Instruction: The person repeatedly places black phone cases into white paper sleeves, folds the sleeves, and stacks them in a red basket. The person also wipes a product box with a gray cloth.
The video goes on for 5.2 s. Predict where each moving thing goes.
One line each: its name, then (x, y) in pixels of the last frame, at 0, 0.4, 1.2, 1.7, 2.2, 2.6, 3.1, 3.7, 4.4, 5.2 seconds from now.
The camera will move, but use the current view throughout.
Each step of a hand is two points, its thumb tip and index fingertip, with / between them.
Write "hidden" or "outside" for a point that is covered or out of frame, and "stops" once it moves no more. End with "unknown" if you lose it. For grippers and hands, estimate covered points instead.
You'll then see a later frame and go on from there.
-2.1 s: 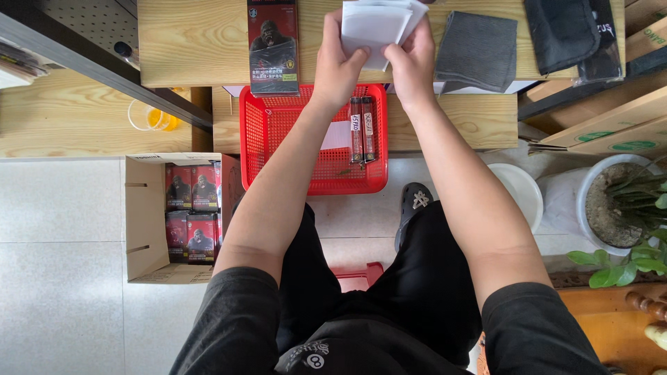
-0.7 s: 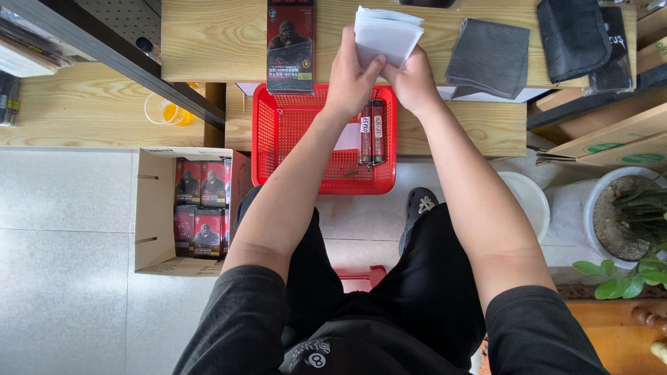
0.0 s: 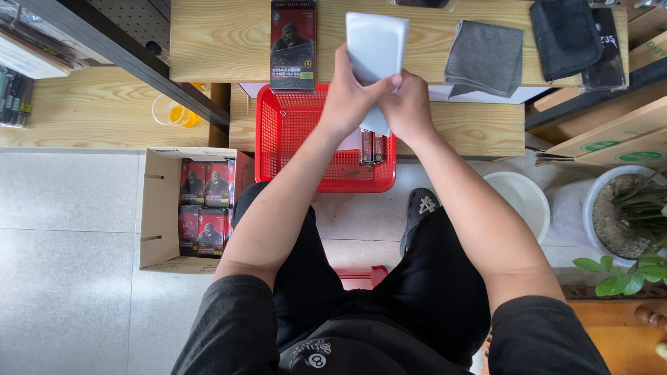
stack of white paper sleeves: (376, 69) (406, 82) (394, 138) (469, 96) (439, 112) (436, 103) (411, 109) (401, 122) (382, 134) (383, 138)
red and black gorilla product box: (293, 46) (301, 42) (346, 143) (368, 157) (364, 152) (363, 152) (370, 156) stops
left hand: (400, 79)/(361, 45) (320, 83)/(279, 38) (344, 141)/(338, 100) (360, 160)/(360, 132) (355, 154)/(344, 124) (356, 157)/(347, 127) (365, 158)/(349, 127) (363, 160)/(350, 120) (358, 162)/(358, 118) (362, 163)/(364, 132)
right hand: (375, 85)/(366, 75) (395, 94)/(395, 83) (388, 163)/(382, 133) (447, 115)/(434, 82) (416, 132)/(416, 110) (406, 133)/(411, 107) (385, 143)/(389, 114) (409, 118)/(403, 99) (392, 120)/(387, 120) (400, 126)/(391, 129)

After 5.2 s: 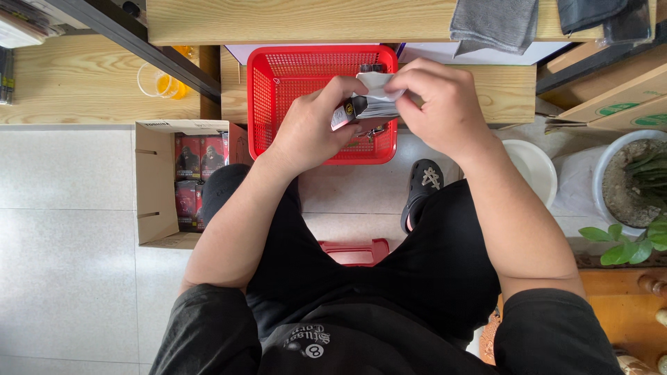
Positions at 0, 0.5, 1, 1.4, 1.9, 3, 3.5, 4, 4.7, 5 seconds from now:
stack of white paper sleeves: (379, 100) (376, 104) (372, 101) (368, 113) (359, 106) (358, 105) (357, 101) (358, 108) (365, 87) (359, 73)
left hand: (357, 129)/(358, 93) (357, 131)/(359, 91) (360, 129)/(368, 109) (354, 134)/(355, 114) (357, 113)/(339, 107) (352, 121)/(337, 102) (350, 123)/(332, 99) (354, 130)/(348, 107) (357, 118)/(338, 69) (349, 102)/(326, 74)
right hand: (397, 85)/(388, 89) (395, 103)/(387, 100) (381, 116)/(382, 121) (367, 126)/(372, 115) (366, 109)/(373, 103) (367, 115)/(365, 102) (374, 98)/(372, 93) (389, 110)/(370, 110) (376, 100)/(380, 81) (380, 87)/(392, 64)

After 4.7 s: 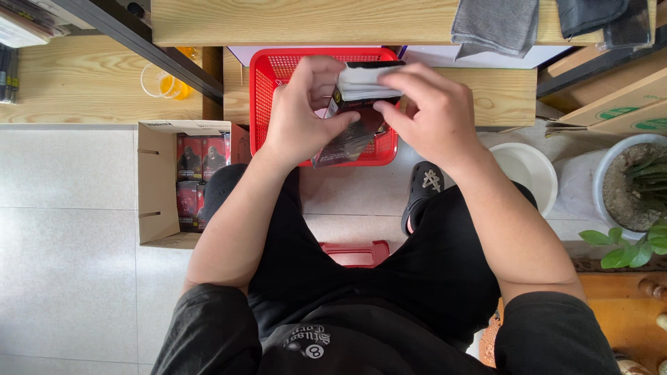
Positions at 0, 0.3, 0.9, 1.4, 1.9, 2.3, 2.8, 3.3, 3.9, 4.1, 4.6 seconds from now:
stack of white paper sleeves: (367, 89) (360, 74) hidden hidden hidden hidden hidden hidden hidden hidden hidden
red and black gorilla product box: (354, 121) (356, 119) (364, 144) (367, 148) (367, 149) (366, 151) (355, 106) (336, 99) (333, 101) (328, 107) (314, 97)
gray cloth: (496, 23) (496, 23) (496, 23) (496, 23) (496, 23) (496, 23) (496, 23) (499, 16) (507, 19) (504, 25) (317, 110)
left hand: (358, 119)/(340, 71) (351, 103)/(328, 75) (350, 99)/(351, 80) (339, 93)/(359, 90) (338, 94)/(363, 91) (335, 84)/(362, 94) (377, 108)/(342, 38) (349, 91)/(307, 29) (345, 95)/(314, 30) (305, 83)/(327, 44) (272, 49)/(311, 23)
right hand: (378, 101)/(381, 83) (382, 88)/(393, 66) (394, 88)/(393, 69) (402, 93)/(396, 85) (401, 91)/(395, 90) (388, 92)/(390, 93) (455, 16)/(453, 14) (506, 36)/(500, 43) (532, 36)/(513, 58) (523, 32)/(521, 36) (332, 165)/(336, 156)

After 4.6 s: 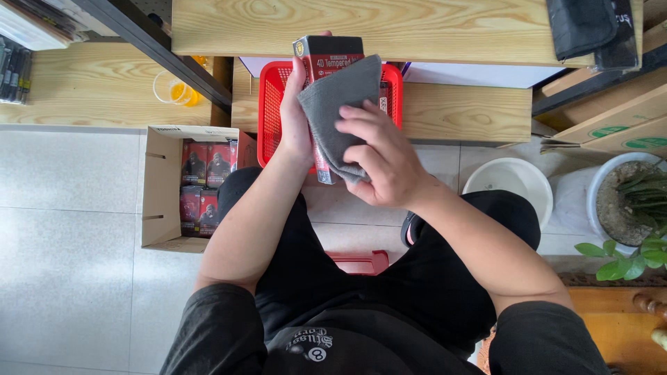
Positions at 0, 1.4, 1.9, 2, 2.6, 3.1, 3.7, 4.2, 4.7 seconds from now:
red and black gorilla product box: (329, 104) (327, 99) (368, 152) (360, 156) (365, 146) (363, 143) (323, 111) (354, 147) (378, 142)
gray cloth: (342, 112) (337, 131) (384, 107) (381, 114) (398, 119) (400, 124) (380, 119) (363, 105) (410, 92)
left hand: (294, 59)/(330, 37) (285, 64)/(318, 37) (381, 146)/(368, 88) (387, 148)/(368, 88) (388, 169)/(363, 72) (389, 168)/(370, 81) (280, 63)/(309, 40) (336, 94)/(378, 85) (378, 99)/(371, 87)
right hand: (345, 168)/(349, 159) (326, 178)/(318, 126) (427, 135)/(385, 96) (425, 167)/(380, 120) (439, 167)/(383, 125) (431, 181)/(382, 126) (405, 145)/(374, 101) (368, 141)/(364, 87) (443, 71)/(409, 58)

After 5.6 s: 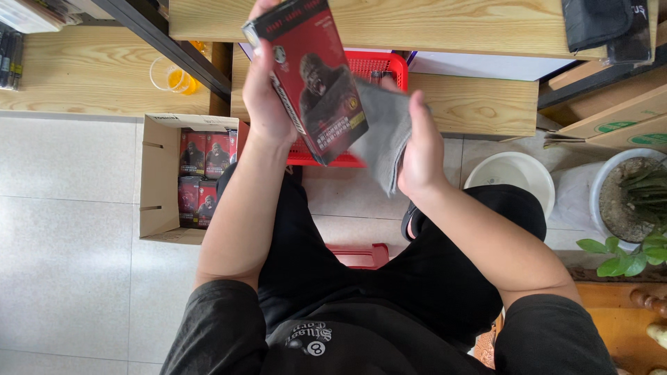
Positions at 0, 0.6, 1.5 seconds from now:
red and black gorilla product box: (310, 79) (356, 162) (365, 130)
gray cloth: (381, 130) (389, 97) (419, 82)
left hand: (266, 47)/(284, 16) (351, 78)/(390, 66) (346, 70)/(375, 65)
right hand: (422, 96)/(385, 81) (358, 154)/(363, 90) (461, 49)/(444, 47)

